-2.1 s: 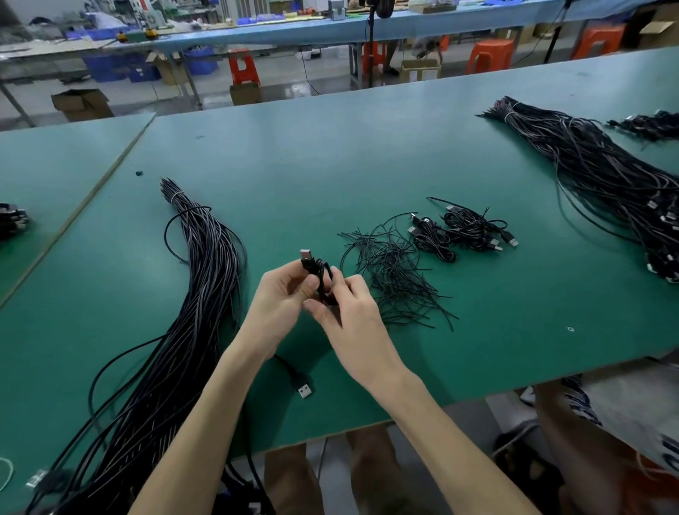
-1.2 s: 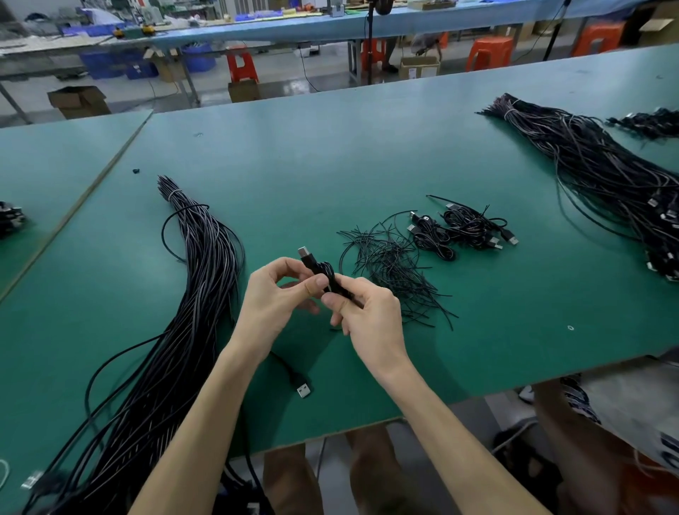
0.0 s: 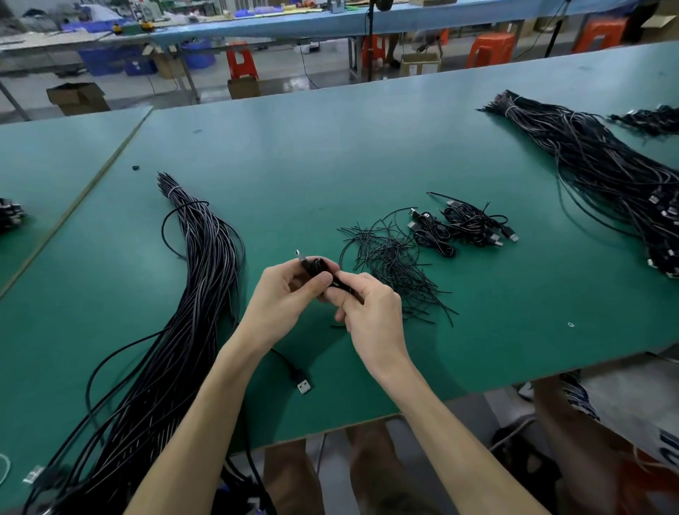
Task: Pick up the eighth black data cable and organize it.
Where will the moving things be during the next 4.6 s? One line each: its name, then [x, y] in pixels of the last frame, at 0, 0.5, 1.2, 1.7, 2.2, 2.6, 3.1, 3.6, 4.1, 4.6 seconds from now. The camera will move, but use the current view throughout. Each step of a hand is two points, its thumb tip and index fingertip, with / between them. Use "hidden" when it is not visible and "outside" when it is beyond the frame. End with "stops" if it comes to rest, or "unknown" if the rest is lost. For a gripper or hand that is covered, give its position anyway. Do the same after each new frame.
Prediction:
black USB data cable: [327, 274] [320, 280] [329, 294] [325, 298] [328, 297] [323, 289] [312, 283] stops
left hand: [326, 277]/[335, 271] [329, 286]/[330, 278] [333, 300]/[325, 289] [305, 299]/[315, 304] [323, 290]/[333, 305] [308, 291]/[312, 300] [299, 281]/[296, 295] [298, 280]/[296, 295] [298, 281]/[296, 295] [293, 280]/[294, 293]
right hand: [332, 290]/[330, 270] [338, 286]/[332, 275] [339, 287]/[329, 279] [338, 290]/[328, 281] [336, 288]/[327, 278] [331, 285]/[327, 268] [341, 257]/[357, 252] [354, 269]/[353, 271] [357, 268]/[357, 257] [351, 277]/[353, 251]

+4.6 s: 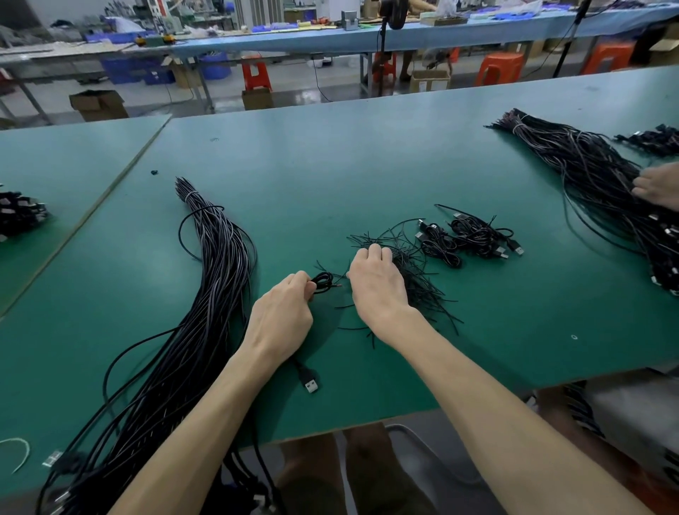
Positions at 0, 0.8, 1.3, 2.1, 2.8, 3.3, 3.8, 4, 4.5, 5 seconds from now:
black twist tie: hidden [340, 262] [330, 268] [313, 283] [306, 292] [310, 288] [312, 289] [314, 287] [315, 283] [323, 279]
left hand: [303, 283]/[303, 296] [296, 286]/[305, 294] [296, 287]/[305, 291] [306, 272]/[302, 299] [307, 277]/[298, 302] [304, 271]/[296, 299] [302, 278]/[301, 303] [305, 275]/[301, 301] [306, 271]/[306, 298] [316, 280]/[320, 273]
right hand: [358, 283]/[361, 259] [355, 254]/[355, 255] [332, 260]/[329, 268] [324, 284]/[331, 291] [313, 298]/[320, 244] [310, 291]/[315, 295] [313, 290]/[313, 300] [315, 288]/[317, 299] [319, 285]/[317, 292] [326, 283]/[329, 296]

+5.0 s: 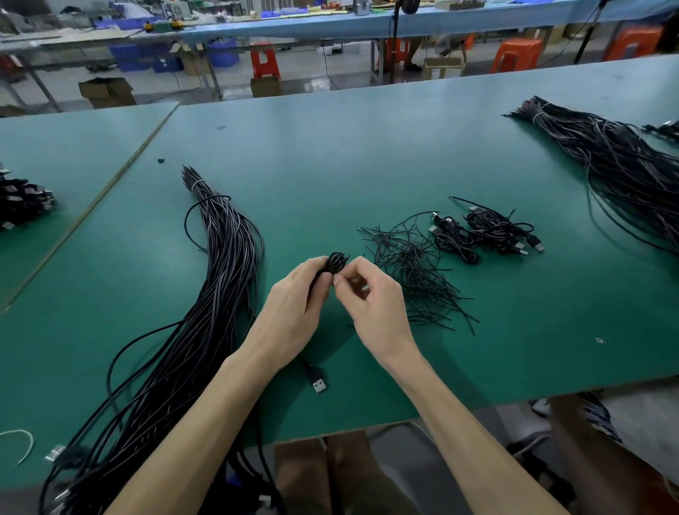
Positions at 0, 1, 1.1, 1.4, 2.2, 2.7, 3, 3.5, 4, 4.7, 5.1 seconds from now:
black USB data cable: [331, 267] [330, 280] [330, 278] [330, 282] [329, 281] [335, 276] [333, 276] [318, 295] [325, 284] [327, 276] [324, 275]
black twist tie: [332, 274] [334, 283] [334, 282] [341, 281] [329, 294] [340, 281] [341, 279] [324, 296] [333, 282] [340, 277] [334, 280]
left hand: [325, 275]/[330, 267] [327, 286]/[331, 303] [329, 284]/[336, 286] [326, 292]/[340, 265] [327, 268]/[327, 296] [330, 276]/[340, 270] [334, 300]/[337, 264] [326, 268]/[320, 285] [316, 263]/[329, 263] [333, 296]/[335, 259] [330, 287]/[326, 273]
right hand: [336, 278]/[338, 291] [339, 286]/[350, 298] [337, 286]/[348, 297] [344, 282]/[350, 293] [331, 294]/[340, 303] [341, 280]/[347, 293] [344, 278]/[347, 291] [332, 291]/[343, 302] [339, 283]/[347, 295] [345, 276]/[347, 288] [338, 282]/[342, 292]

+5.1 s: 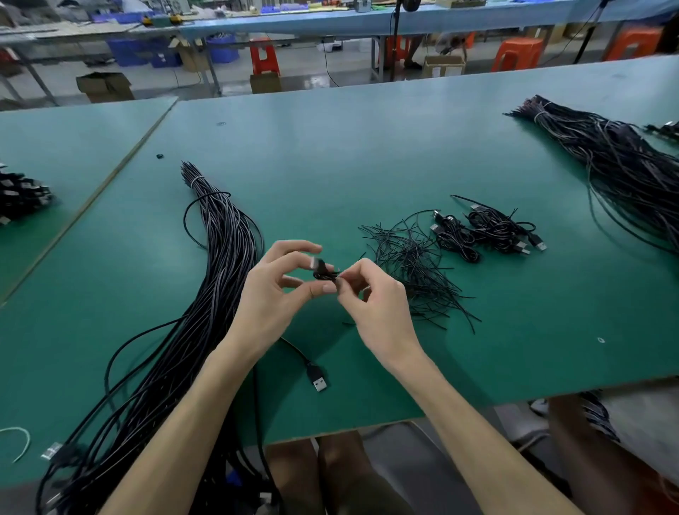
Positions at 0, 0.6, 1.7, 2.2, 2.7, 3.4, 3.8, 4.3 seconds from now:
black USB data cable: [325, 273] [300, 297] [321, 262] [330, 268] [325, 276] [313, 288] [313, 287] [325, 274]
black twist tie: [335, 278] [308, 294] [337, 264] [339, 272] [330, 280] [323, 284] [319, 287] [332, 275]
left hand: [331, 285]/[327, 271] [313, 262]/[312, 263] [322, 271]/[328, 250] [327, 290]/[334, 254] [321, 287]/[333, 264] [323, 273]/[320, 269] [310, 275]/[327, 282] [329, 282]/[334, 263]
right hand: [339, 280]/[343, 290] [319, 290]/[327, 300] [343, 268]/[335, 277] [345, 270]/[343, 276] [332, 286]/[322, 292] [331, 286]/[336, 295] [324, 285]/[323, 289] [337, 275]/[337, 280]

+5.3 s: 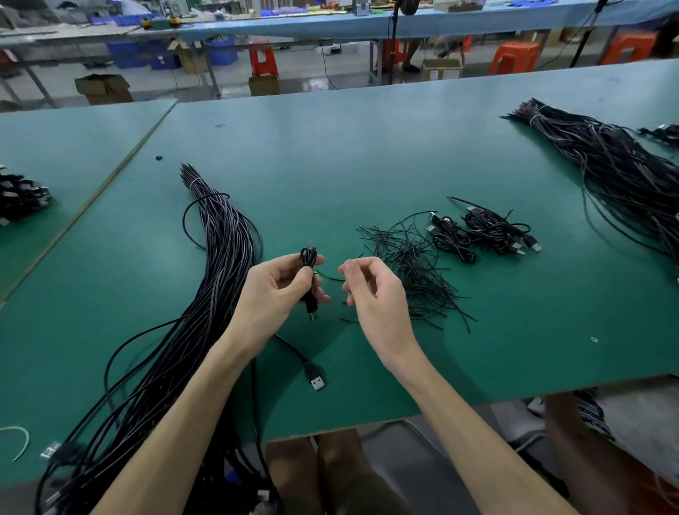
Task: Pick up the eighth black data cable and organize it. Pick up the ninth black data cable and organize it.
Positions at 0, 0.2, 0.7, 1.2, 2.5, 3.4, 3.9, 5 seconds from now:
black USB data cable: [310, 280] [316, 281] [312, 257] [327, 270] [458, 236] stops
left hand: [307, 270]/[321, 263] [311, 272]/[325, 263] [312, 253]/[318, 251] [320, 259]/[332, 260] [450, 234]/[440, 235] [254, 248]/[242, 243] [247, 255]/[235, 268] [348, 328]/[343, 347]
right hand: [350, 261]/[342, 274] [346, 263]/[339, 275] [335, 279]/[330, 279] [334, 271]/[332, 266] [342, 311]/[333, 298] [340, 282]/[326, 280] [343, 284]/[329, 281] [361, 260]/[355, 269]

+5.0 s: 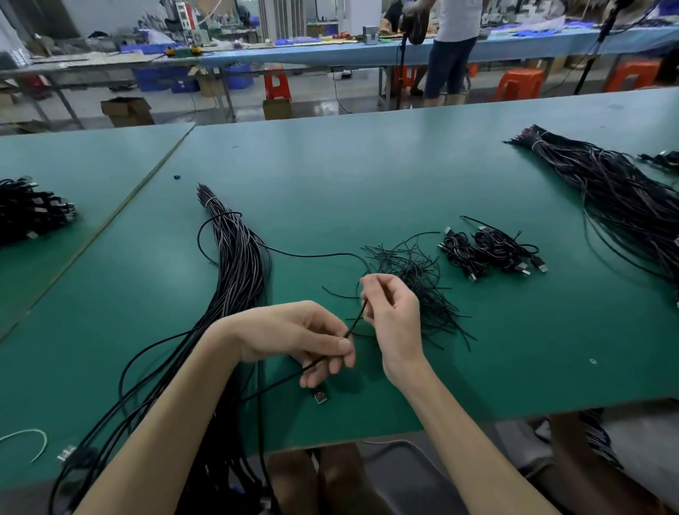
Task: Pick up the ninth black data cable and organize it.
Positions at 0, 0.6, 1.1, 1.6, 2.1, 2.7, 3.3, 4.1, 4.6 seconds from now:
black USB data cable: [355, 322] [311, 266] [303, 285] [310, 254] [322, 281] [348, 283] [344, 266] [330, 296] [311, 311]
left hand: [351, 344]/[346, 362] [270, 239]/[292, 235] [263, 250]/[280, 262] [293, 251]/[320, 266] [291, 266]/[284, 254] [324, 284]/[339, 266] [345, 302]/[345, 299] [312, 267]/[315, 260] [277, 250]/[286, 255]
right hand: [365, 278]/[360, 286] [377, 279]/[373, 285] [366, 280]/[358, 284] [353, 284]/[350, 285] [363, 277]/[343, 270] [381, 276]/[407, 276] [339, 291]/[341, 288] [332, 299]/[338, 304] [315, 308]/[323, 323]

